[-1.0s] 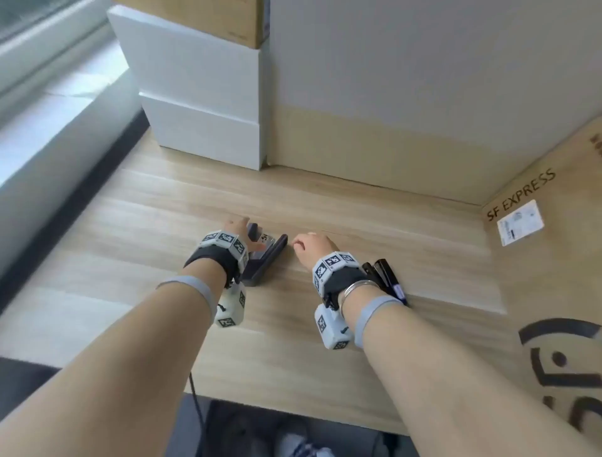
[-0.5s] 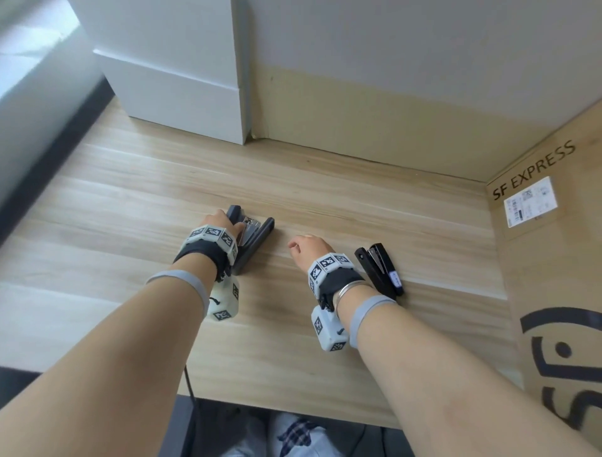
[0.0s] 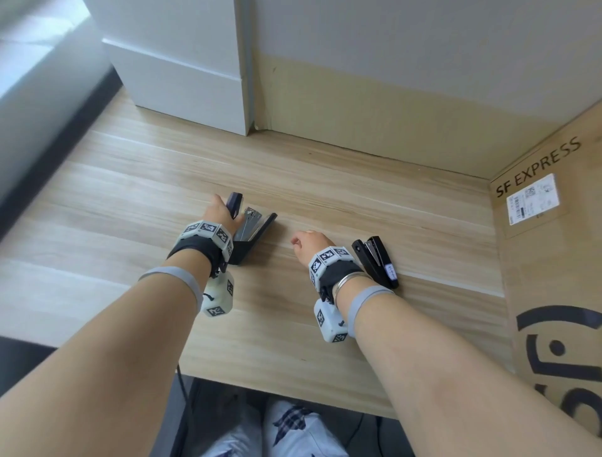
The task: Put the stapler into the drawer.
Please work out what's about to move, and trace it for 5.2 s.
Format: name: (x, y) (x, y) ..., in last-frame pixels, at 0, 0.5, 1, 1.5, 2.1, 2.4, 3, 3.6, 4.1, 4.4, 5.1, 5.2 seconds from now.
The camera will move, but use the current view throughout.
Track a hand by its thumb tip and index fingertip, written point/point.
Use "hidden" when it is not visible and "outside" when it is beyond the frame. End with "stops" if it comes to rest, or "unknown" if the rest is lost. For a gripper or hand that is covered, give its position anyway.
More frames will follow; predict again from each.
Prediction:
large dark gray stapler: (246, 231) (235, 244) (121, 301) (46, 397) (85, 388) (93, 384) (100, 384) hidden hidden hidden hidden hidden
small black stapler: (376, 262) (376, 262) (376, 262) (376, 262) (376, 262) (376, 262) (376, 262) (376, 262) (376, 262) (360, 248) (317, 260) (297, 264)
left hand: (243, 214)/(225, 211) (237, 243)/(219, 233) (103, 313)/(82, 301) (8, 431)/outside (67, 410)/(52, 406) (82, 400)/(63, 400) (86, 407)/(71, 402) (99, 374)/(102, 364) (203, 297)/(203, 288) (233, 272)/(231, 268) (218, 287)/(217, 282) (207, 296)/(206, 290)
right hand: (298, 242)/(293, 239) (287, 251)/(280, 249) (212, 284)/(210, 270) (159, 312)/(153, 291) (143, 313)/(141, 282) (142, 314)/(143, 281) (140, 315)/(142, 282) (173, 310)/(175, 288) (327, 262)/(326, 243) (363, 261)/(373, 246) (311, 276)/(334, 246) (287, 282)/(312, 252)

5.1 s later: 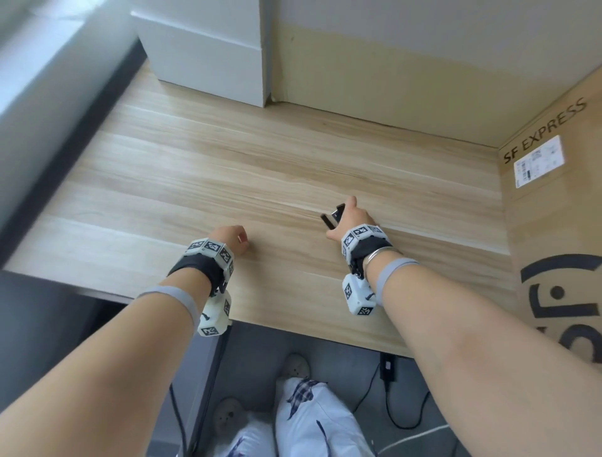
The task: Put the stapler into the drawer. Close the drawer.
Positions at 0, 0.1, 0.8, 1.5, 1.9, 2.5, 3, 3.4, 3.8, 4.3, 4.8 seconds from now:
small black stapler: (334, 219) (316, 221) (138, 335) (172, 368) (170, 363) (156, 373) (132, 392) (132, 392) (132, 392) (132, 392) hidden
gray drawer with wooden front: (193, 386) (193, 386) (193, 386) (193, 386) (193, 386) (193, 386) (193, 386) (193, 386) (193, 386) (171, 338) (172, 313)
left hand: (244, 242)/(242, 239) (235, 249)/(233, 246) (101, 336)/(106, 332) (105, 382)/(114, 381) (116, 373)/(126, 370) (103, 391)/(115, 383) (68, 446)/(82, 436) outside outside (121, 397)/(113, 398) (145, 323)/(134, 340)
right hand: (329, 233)/(349, 206) (308, 236)/(330, 211) (118, 348)/(118, 312) (171, 359)/(177, 346) (172, 354)/(184, 338) (171, 344)/(182, 331) (151, 307)/(149, 311) (180, 283)/(179, 282) (182, 282)/(183, 281) (213, 267)/(212, 266) (215, 263)/(215, 263)

